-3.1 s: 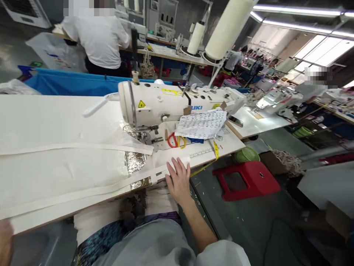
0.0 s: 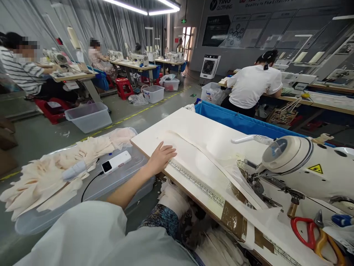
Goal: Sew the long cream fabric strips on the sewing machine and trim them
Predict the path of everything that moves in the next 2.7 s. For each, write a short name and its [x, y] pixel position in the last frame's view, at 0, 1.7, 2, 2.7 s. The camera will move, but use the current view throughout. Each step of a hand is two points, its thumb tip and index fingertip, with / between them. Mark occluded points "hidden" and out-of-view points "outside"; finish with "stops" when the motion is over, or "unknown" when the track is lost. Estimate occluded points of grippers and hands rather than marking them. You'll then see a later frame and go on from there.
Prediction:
long cream fabric strip: [218, 191] [204, 187] [209, 190] [223, 201]

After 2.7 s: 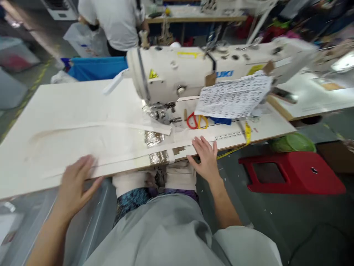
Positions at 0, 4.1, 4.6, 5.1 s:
long cream fabric strip: [138, 156] [124, 158] [134, 157] [138, 157]

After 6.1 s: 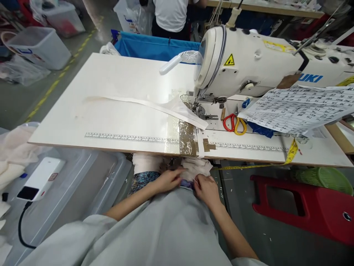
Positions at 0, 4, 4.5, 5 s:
long cream fabric strip: [185, 174] [175, 149] [165, 162] [174, 165]
left hand: [182, 180]/[187, 174] [117, 145]/[118, 136] [116, 159]/[121, 157] [147, 168]/[151, 161]

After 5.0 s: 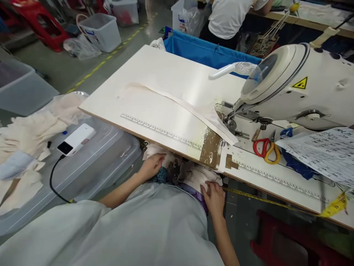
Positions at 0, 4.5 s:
long cream fabric strip: [185, 168] [194, 144]
right hand: [204, 186]/[207, 184] [246, 179]/[256, 168]

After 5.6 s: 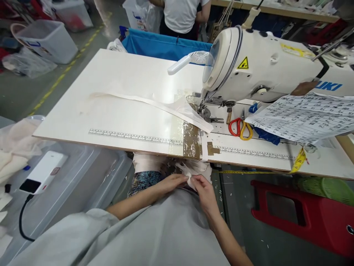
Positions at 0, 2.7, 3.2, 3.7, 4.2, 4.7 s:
long cream fabric strip: [187, 173] [165, 144] [164, 142] [176, 143] [163, 163] [184, 178]
left hand: [189, 176]/[188, 184] [112, 144]/[110, 133] unknown
right hand: [192, 177]/[189, 180] [224, 166]/[225, 153] [228, 159]/[228, 147] [230, 160]/[237, 148] [199, 174]/[197, 171] [184, 185]/[187, 191]

